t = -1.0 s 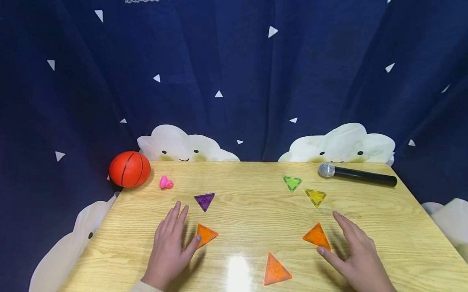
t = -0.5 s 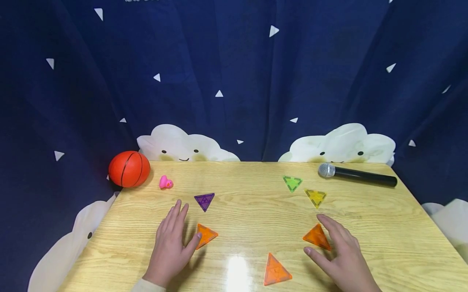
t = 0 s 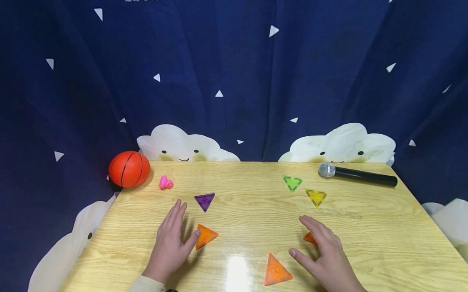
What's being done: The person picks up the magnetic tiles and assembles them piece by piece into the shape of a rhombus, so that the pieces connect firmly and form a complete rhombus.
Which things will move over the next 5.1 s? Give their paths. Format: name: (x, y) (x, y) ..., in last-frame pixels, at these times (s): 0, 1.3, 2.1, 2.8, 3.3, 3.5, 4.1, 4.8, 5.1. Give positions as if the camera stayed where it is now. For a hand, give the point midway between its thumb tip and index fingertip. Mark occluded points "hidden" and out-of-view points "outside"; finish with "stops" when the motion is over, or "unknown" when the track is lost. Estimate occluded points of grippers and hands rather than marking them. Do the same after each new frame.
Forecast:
left hand: (195, 216) (195, 214) (199, 207) (202, 202) (206, 201) (206, 201) (205, 202) (202, 206) (200, 209)
right hand: (295, 233) (254, 240) (227, 243) (213, 237) (211, 237) (211, 238) (212, 242) stops

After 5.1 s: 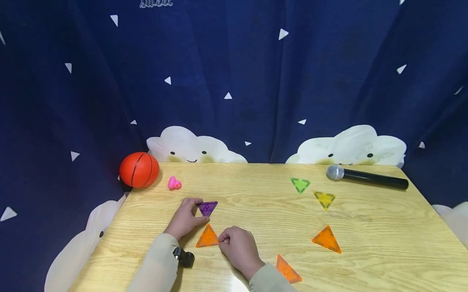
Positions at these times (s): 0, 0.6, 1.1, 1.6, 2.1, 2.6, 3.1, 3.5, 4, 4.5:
purple triangular magnetic tile: (208, 208) (204, 214) (200, 219) (199, 224) (199, 227) (198, 229) (203, 230) (212, 228) (222, 226) (230, 225)
orange triangular magnetic tile: (208, 238) (208, 238) (208, 238) (208, 237) (209, 236) (209, 236) (214, 235) (224, 234) (235, 231) (244, 225)
left hand: (208, 209) (204, 216) (201, 222) (200, 226) (200, 228) (200, 234) (206, 233) (215, 232) (225, 230) (231, 226)
right hand: (221, 243) (220, 243) (220, 243) (220, 243) (221, 242) (221, 243) (227, 243) (239, 241) (249, 236) (257, 227)

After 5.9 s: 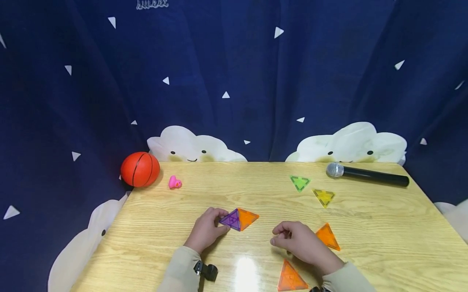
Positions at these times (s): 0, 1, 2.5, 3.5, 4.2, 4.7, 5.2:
orange triangular magnetic tile: (246, 218) (247, 217) (243, 208) (243, 217) (244, 219) stops
light orange triangular magnetic tile: (290, 279) (287, 275) (280, 272) (262, 263) (251, 246) (249, 237) (248, 231)
right hand: (274, 237) (285, 272) (290, 276) (268, 268) (261, 256) (259, 248) (258, 244)

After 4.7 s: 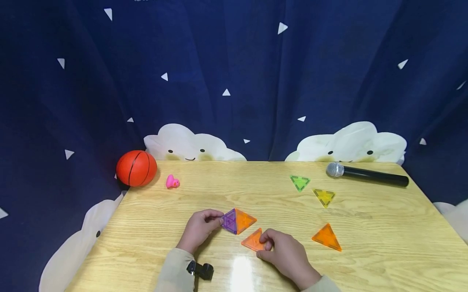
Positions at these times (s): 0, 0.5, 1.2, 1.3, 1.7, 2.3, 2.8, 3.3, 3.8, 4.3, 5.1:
purple triangular magnetic tile: (230, 221) (231, 223) (232, 222) (232, 223) (232, 222) (231, 220) (232, 219) (234, 218) (236, 215) (238, 216) (242, 215)
light orange triangular magnetic tile: (254, 241) (253, 235) (254, 235) (254, 234) (253, 232) (252, 230) (251, 230) (250, 230) (248, 229) (247, 225) (248, 223)
left hand: (226, 218) (226, 220) (227, 219) (228, 219) (229, 218) (229, 218) (230, 217) (233, 214) (235, 211) (239, 211) (244, 214)
right hand: (260, 249) (259, 245) (264, 246) (264, 245) (263, 242) (259, 237) (258, 233) (257, 232) (256, 230) (254, 222) (254, 219)

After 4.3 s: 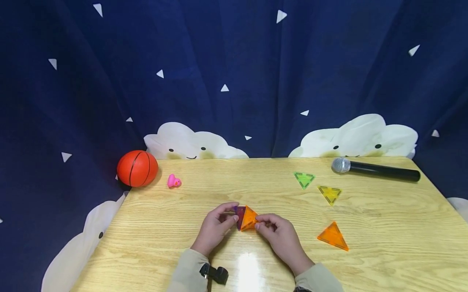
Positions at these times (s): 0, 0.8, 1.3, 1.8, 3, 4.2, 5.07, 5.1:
light orange triangular magnetic tile: (249, 225) (251, 223) (253, 221) (253, 218) (255, 219) (257, 218) (249, 211) (249, 211)
left hand: (241, 211) (246, 213) (249, 216) (247, 217) (247, 222) (246, 226) (235, 215) (235, 215)

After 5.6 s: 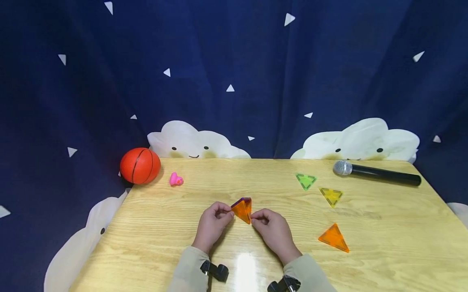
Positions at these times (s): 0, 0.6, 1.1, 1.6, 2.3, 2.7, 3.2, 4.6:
green triangular magnetic tile: (306, 181) (306, 181) (306, 181) (306, 181) (306, 181) (307, 181) (308, 182) (311, 203)
orange triangular magnetic tile: (334, 238) (334, 238) (334, 238) (334, 238) (334, 238) (337, 238) (337, 237) (333, 227)
left hand: (234, 212) (264, 234) (283, 231) (297, 216) (305, 198) (305, 186) (308, 190) (308, 200)
right hand: (253, 218) (270, 222) (292, 223) (316, 225) (336, 221) (333, 230) stops

